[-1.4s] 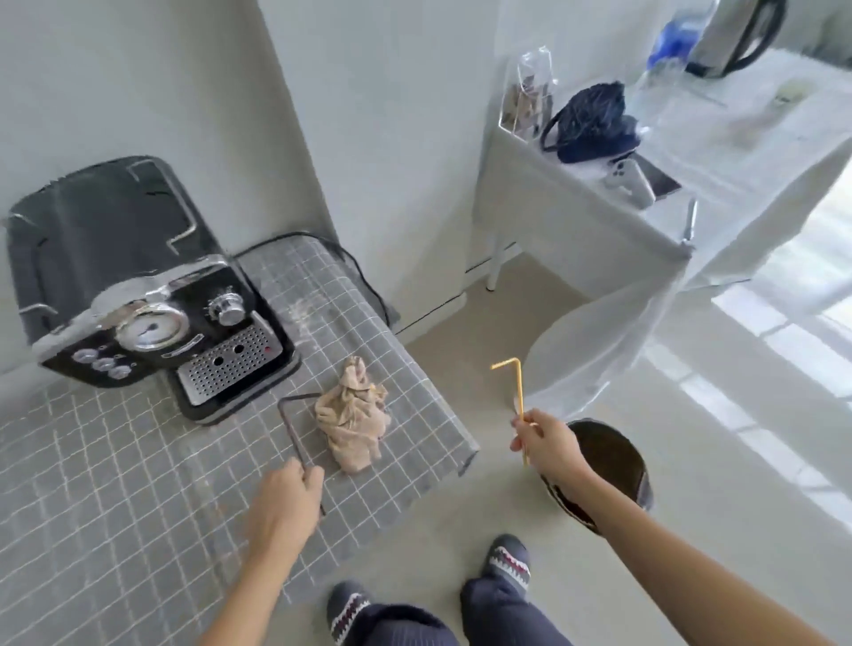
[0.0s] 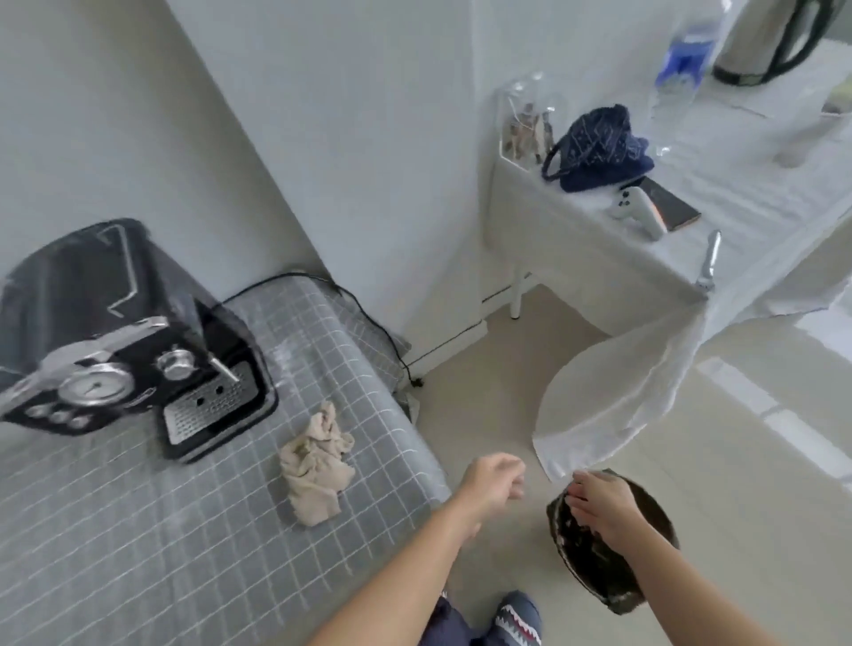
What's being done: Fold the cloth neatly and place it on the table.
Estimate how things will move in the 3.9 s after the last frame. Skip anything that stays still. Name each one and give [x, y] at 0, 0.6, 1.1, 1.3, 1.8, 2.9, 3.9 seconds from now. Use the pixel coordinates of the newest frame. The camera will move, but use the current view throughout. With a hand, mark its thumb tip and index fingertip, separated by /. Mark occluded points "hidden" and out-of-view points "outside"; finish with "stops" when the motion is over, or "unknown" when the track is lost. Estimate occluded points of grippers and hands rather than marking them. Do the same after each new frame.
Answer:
beige cloth: [317, 466] [318, 461] [223, 525] [187, 525] [161, 480] [183, 464] [265, 531]
left hand: [519, 464]/[526, 466] [228, 547]/[237, 533] [201, 498]/[199, 460] [154, 491]/[143, 456] [114, 506]/[98, 446] [83, 509]/[78, 495] [157, 591]/[166, 589]
right hand: [580, 482]/[572, 489] [289, 495]/[295, 507] [162, 481]/[143, 478] [115, 455]/[90, 455] [59, 426]/outside [195, 358]/[181, 359] [319, 469]/[316, 463]

